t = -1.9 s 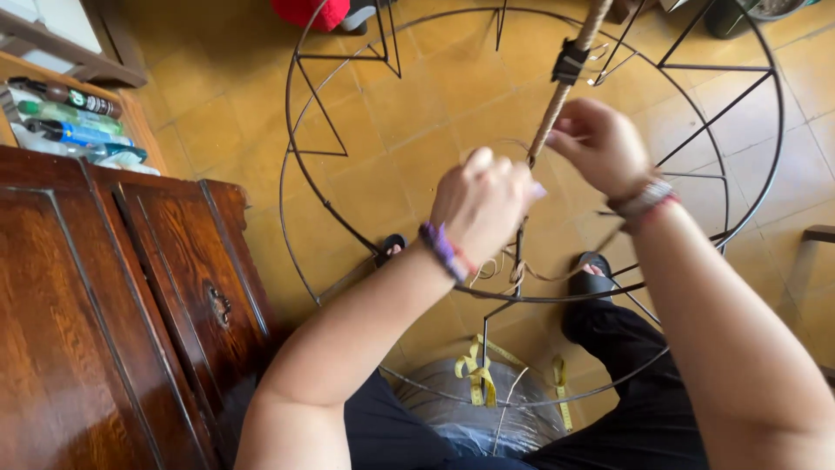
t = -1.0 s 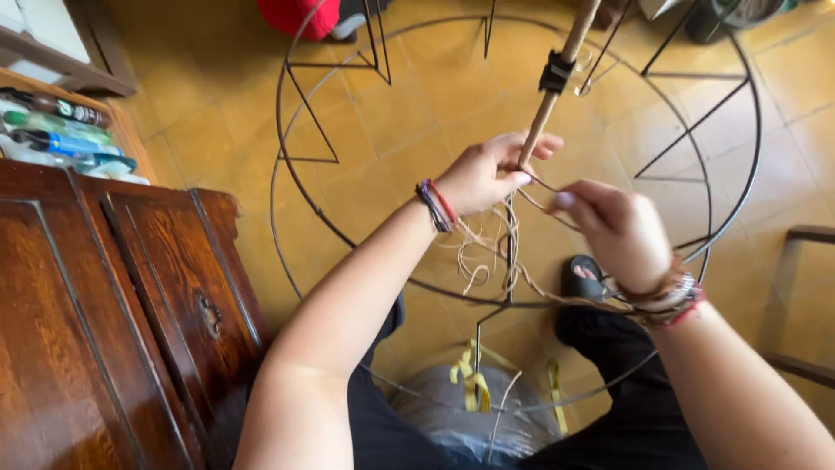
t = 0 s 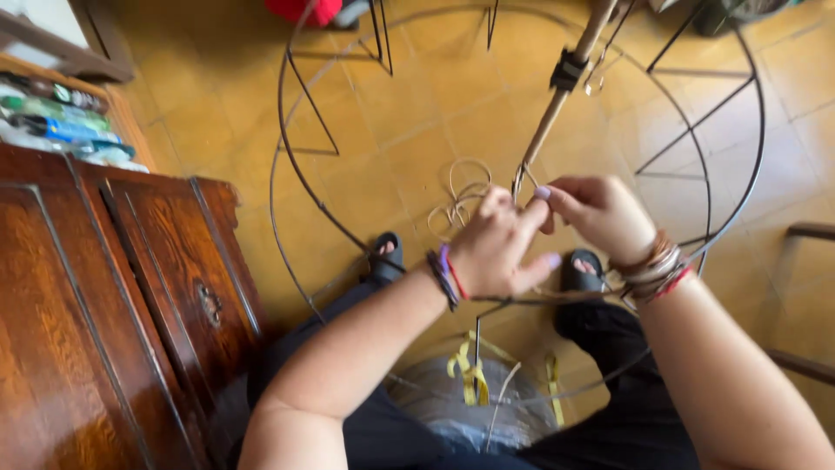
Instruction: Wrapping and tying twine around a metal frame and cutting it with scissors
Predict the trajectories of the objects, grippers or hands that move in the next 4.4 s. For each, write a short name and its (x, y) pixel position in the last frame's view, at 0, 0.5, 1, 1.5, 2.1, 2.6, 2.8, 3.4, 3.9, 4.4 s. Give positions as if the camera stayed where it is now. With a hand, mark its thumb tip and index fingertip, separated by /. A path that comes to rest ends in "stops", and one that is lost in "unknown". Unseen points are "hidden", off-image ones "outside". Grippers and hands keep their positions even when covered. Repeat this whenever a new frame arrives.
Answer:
round metal wire frame: (517, 146) (516, 147) (520, 152) (517, 150) (515, 149) (516, 143) (514, 139) (508, 107) (503, 114) (476, 140)
tangled tan twine: (514, 196) (512, 212) (509, 216) (509, 217) (506, 222) (504, 220) (496, 235) (485, 221) (476, 228) (464, 227)
black binder clip: (568, 70) (568, 70) (568, 70) (571, 78) (524, 160) (488, 175) stops
left hand: (554, 262)/(545, 228) (532, 177)/(549, 152) (540, 175)/(548, 159) (532, 173)/(519, 167) (521, 182)/(502, 178) (517, 176)/(502, 178) (549, 154)/(534, 87) (482, 218)/(480, 211) (476, 239)/(476, 240) (524, 214)/(505, 149)
right hand: (536, 191)/(532, 203) (542, 177)/(547, 190) (539, 137)/(552, 139) (579, 98)/(596, 67) (535, 170)/(542, 156) (549, 257)/(573, 270) (533, 276)/(560, 292) (489, 298)/(499, 301) (540, 258)/(541, 252) (513, 228)/(525, 174)

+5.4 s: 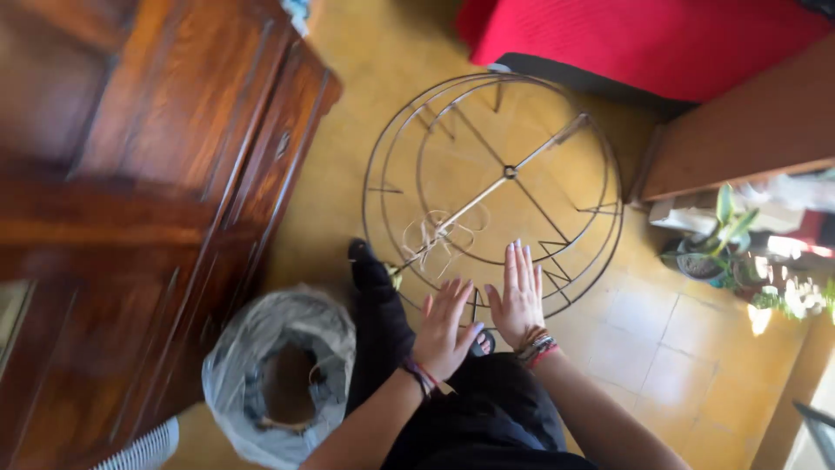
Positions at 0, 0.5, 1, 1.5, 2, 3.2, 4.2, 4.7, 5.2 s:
long strand of tan twine: hidden hidden (264, 428) (320, 376) (225, 442) outside outside outside outside
left hand: (480, 322)/(471, 282) (401, 416)/(382, 383) (352, 416)/(346, 394) (344, 348)/(347, 347) (278, 433)/(271, 425) outside outside outside outside
right hand: (485, 287)/(509, 247) (413, 386)/(396, 337) (363, 409)/(337, 379) (348, 402)/(329, 382) (318, 423)/(307, 418) outside outside outside outside

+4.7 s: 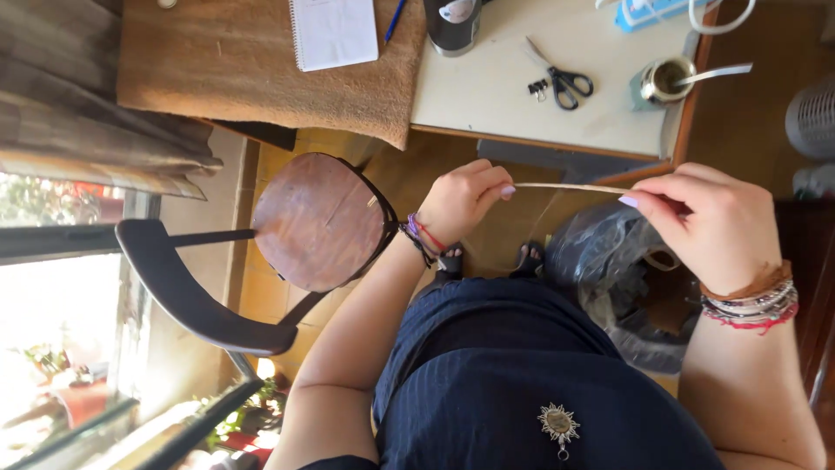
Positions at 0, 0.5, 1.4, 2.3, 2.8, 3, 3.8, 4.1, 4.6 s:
long strand of tan twine: (568, 187) (543, 217) (559, 247) (563, 234) (554, 218) (512, 199) (566, 220) (586, 241) (573, 251)
left hand: (509, 186)/(508, 194) (498, 195)/(500, 200) (521, 227)/(525, 197) (489, 214)/(504, 213) (454, 195)/(466, 203) (559, 252)/(584, 230) (480, 191)/(476, 198) (551, 233)/(554, 232) (575, 268)/(589, 249)
right hand: (631, 192)/(637, 192) (589, 243)/(595, 236) (617, 281)/(627, 278) (629, 269)/(641, 268) (653, 265)/(665, 265) (583, 244)/(593, 248) (658, 260)/(674, 256) (621, 264)/(630, 254) (595, 251)/(602, 253)

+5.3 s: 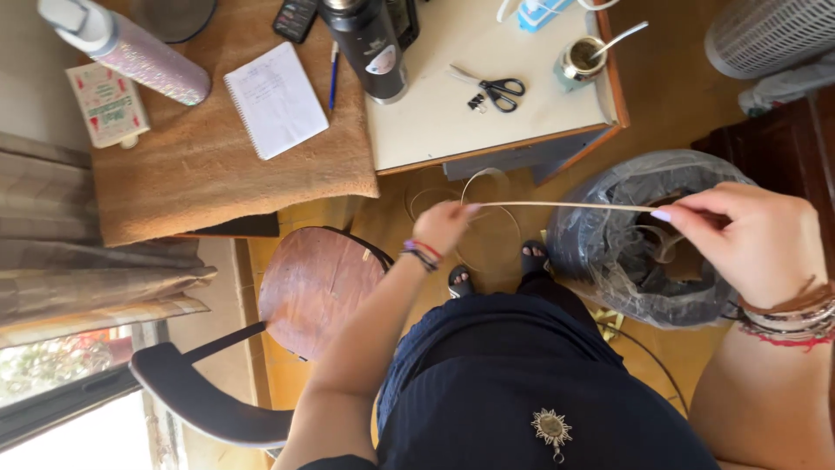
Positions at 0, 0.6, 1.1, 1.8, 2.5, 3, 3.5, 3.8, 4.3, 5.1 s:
long strand of tan twine: (561, 204) (560, 204) (561, 204) (556, 201) (540, 181) (560, 202) (564, 203) (555, 225) (534, 191) (492, 149)
left hand: (478, 201)/(468, 226) (493, 202)/(484, 217) (470, 202)/(462, 225) (457, 208)/(455, 235) (452, 211)/(446, 212) (490, 197)/(485, 206) (517, 204)/(512, 202) (552, 228)/(554, 190) (525, 190)/(526, 182) (469, 164)/(466, 159)
right hand: (662, 209)/(671, 205) (637, 206)/(646, 205) (660, 207)/(673, 206) (662, 201)/(671, 198) (651, 201)/(663, 204) (641, 210)/(651, 207) (618, 211)/(632, 206) (570, 223)/(581, 219) (547, 194)/(548, 200) (512, 100)/(518, 86)

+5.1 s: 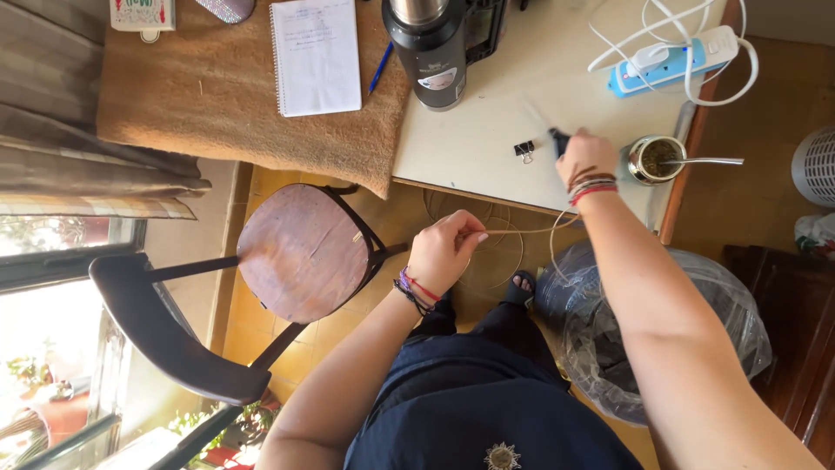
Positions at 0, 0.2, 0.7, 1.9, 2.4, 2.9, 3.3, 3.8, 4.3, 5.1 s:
long strand of tan twine: (511, 232) (504, 226) (511, 273) (546, 241) (536, 164) (564, 153) (638, 191) (699, 407) outside outside
black-handled scissors: (555, 134) (589, 131) (523, 297) (581, 127) (575, 108) (575, 108) (575, 108) (575, 108) (575, 108) hidden
black binder clip: (524, 149) (524, 149) (524, 149) (524, 149) (524, 149) (572, 178) (604, 271) (671, 467) outside hidden
left hand: (481, 237)/(481, 230) (474, 233)/(473, 229) (499, 270)/(503, 276) (550, 223)/(544, 246) (540, 162)/(533, 165) (567, 165)/(572, 161) (655, 212)/(665, 203) (700, 413)/(711, 442) outside outside
right hand: (565, 157)/(577, 146) (580, 167)/(588, 139) (502, 333)/(509, 298) (582, 154)/(594, 134) (594, 213)/(602, 233) (682, 239)/(694, 211) (663, 228)/(699, 196) outside/(675, 468) outside outside

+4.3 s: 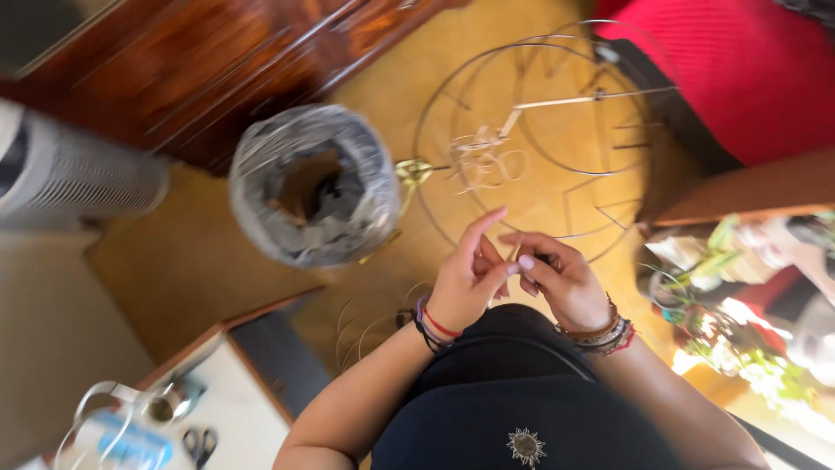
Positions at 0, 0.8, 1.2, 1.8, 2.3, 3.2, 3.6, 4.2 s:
round metal wire frame: (541, 137) (541, 137) (541, 137) (560, 145) (565, 141) (594, 117) (594, 117) (589, 123)
long strand of tan twine: (514, 255) (614, 165) (538, 142) (528, 142) (502, 105) (565, 101) (578, 121) (563, 142)
left hand: (513, 264)/(500, 208) (608, 164)/(625, 161) (577, 107)/(589, 119) (552, 114)/(565, 123) (527, 79)/(538, 87) (596, 96)/(606, 94) (602, 107)/(613, 101) (592, 122)/(597, 122)
right hand: (521, 259)/(510, 239) (629, 198)/(617, 185) (626, 174)/(622, 170) (586, 170)/(584, 165) (538, 168)/(541, 159) (574, 183)/(567, 175) (587, 168)/(581, 154) (570, 143)/(570, 141)

